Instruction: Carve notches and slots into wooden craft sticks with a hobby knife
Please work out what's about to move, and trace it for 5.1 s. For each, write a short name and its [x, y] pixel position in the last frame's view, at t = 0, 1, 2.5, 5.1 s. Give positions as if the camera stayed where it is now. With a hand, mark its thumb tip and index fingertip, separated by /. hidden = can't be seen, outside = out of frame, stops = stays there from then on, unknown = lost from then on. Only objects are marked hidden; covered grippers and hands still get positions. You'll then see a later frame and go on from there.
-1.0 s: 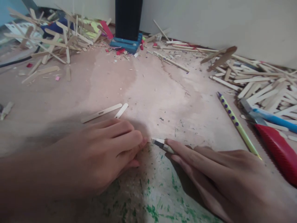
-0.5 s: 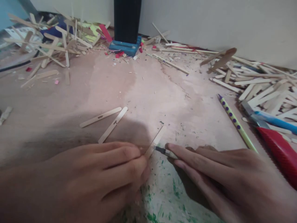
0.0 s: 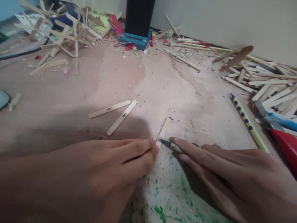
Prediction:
hobby knife: [174, 147] [176, 147] [172, 150] [175, 140]
wooden craft stick: [159, 141] [159, 142] [152, 145] [156, 147]
left hand: [144, 183]/[151, 171] [136, 176]/[147, 174] [143, 141]/[131, 156] [143, 143]/[141, 151]
right hand: [193, 160]/[173, 143] [193, 156]/[173, 143] [186, 159]/[165, 147] [187, 152]/[170, 138]

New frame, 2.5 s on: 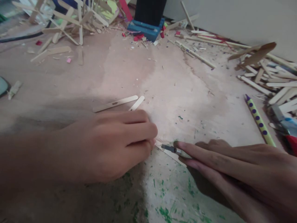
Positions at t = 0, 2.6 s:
hobby knife: [181, 152] [185, 142]
left hand: [153, 142]/[136, 155] [154, 145]/[148, 151]
right hand: [195, 162]/[173, 149] [197, 155]/[179, 140]

